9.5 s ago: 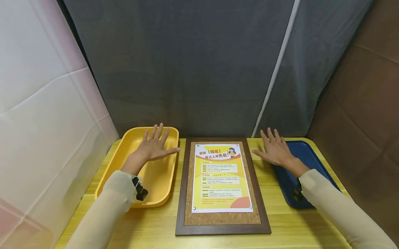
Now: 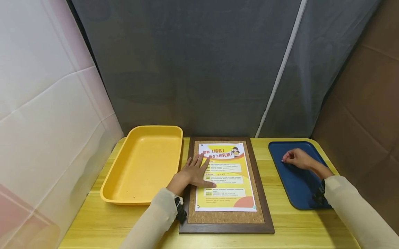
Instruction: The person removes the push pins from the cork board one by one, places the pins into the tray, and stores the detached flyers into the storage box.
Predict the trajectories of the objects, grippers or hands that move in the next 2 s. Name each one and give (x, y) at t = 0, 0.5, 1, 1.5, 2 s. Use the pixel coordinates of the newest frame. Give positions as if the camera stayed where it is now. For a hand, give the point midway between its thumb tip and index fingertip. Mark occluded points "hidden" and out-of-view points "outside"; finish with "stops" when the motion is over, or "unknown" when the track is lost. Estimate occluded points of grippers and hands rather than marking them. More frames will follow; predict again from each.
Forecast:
right hand: (274, 161) (274, 162) (272, 158) (258, 152) (245, 148)

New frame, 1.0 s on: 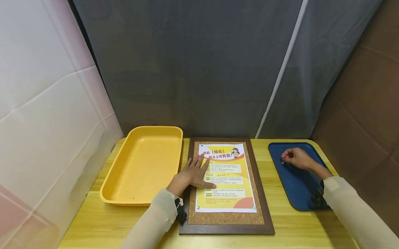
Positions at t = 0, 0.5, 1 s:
right hand: (272, 159) (258, 153) (245, 149)

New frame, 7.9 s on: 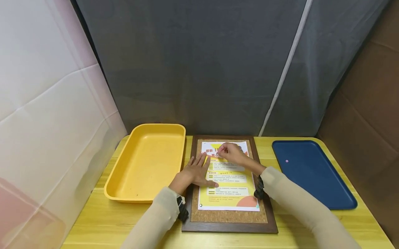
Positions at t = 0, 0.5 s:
black push pin: (217, 152) (225, 159)
right hand: (210, 153) (218, 159)

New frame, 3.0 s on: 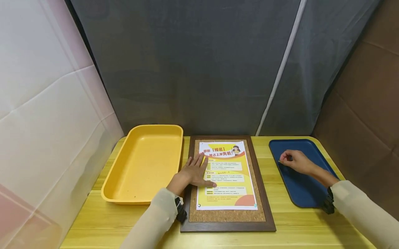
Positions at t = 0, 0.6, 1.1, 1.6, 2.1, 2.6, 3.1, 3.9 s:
black push pin: (279, 161) (287, 164) (289, 165) (289, 165) hidden hidden hidden (289, 165)
right hand: (271, 161) (278, 163) (279, 165) (279, 164) (276, 162) (266, 165) (255, 173) (246, 194)

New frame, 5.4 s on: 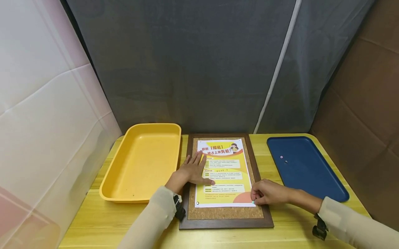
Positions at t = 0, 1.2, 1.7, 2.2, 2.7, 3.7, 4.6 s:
green push pin: (253, 202) (253, 202) (254, 203) (253, 202) (252, 195) (255, 180) (267, 172)
right hand: (244, 201) (245, 202) (246, 202) (246, 203) (243, 194) (248, 180) (259, 172)

